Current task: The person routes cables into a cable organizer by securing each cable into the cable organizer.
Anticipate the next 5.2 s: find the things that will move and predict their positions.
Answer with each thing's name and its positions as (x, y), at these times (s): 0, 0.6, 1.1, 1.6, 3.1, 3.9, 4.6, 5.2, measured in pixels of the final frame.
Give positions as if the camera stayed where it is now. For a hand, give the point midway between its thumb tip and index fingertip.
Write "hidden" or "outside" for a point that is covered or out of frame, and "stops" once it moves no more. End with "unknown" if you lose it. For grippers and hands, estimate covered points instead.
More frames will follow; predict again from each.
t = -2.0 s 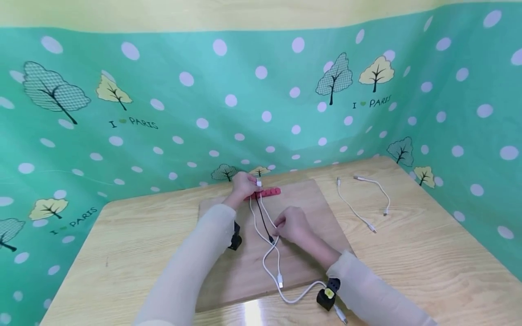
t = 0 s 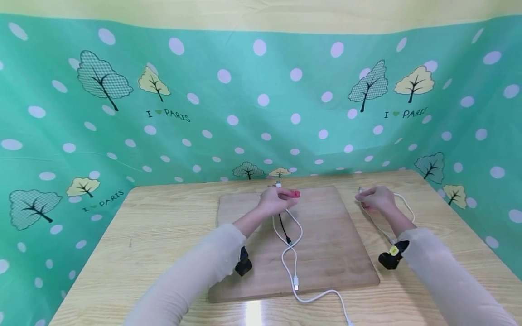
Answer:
short white USB cable: (372, 220) (373, 221) (373, 220) (374, 219) (336, 204) (307, 208) (293, 209) (291, 210)
left hand: (294, 200) (305, 205) (315, 204) (324, 205) (334, 218) (305, 227) (292, 229) (290, 234)
right hand: (358, 198) (363, 206) (362, 203) (357, 193) (328, 174) (299, 179) (283, 184) (282, 188)

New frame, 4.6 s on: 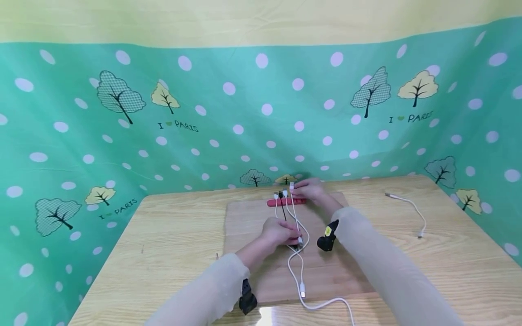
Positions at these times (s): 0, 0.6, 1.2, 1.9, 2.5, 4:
short white USB cable: (294, 213) (291, 211) (294, 213) (286, 221) stops
short white USB cable: (414, 206) (414, 206) (414, 206) (414, 206) (414, 206) (398, 202)
left hand: (298, 235) (296, 240) (296, 241) (303, 214) (314, 212) (336, 218)
right hand: (289, 190) (288, 194) (288, 193) (312, 188) (352, 187) (394, 204)

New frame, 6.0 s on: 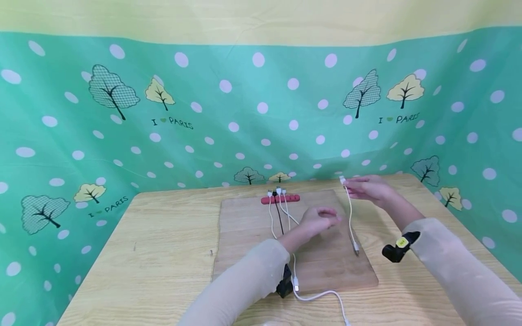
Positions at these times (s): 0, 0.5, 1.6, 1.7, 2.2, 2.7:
short white USB cable: (351, 214) (334, 211) (303, 208) (301, 208) (299, 211) hidden
left hand: (339, 218) (337, 222) (302, 218) (300, 218) (300, 225) unknown
right hand: (344, 183) (330, 182) (304, 180) (301, 180) (293, 184) unknown

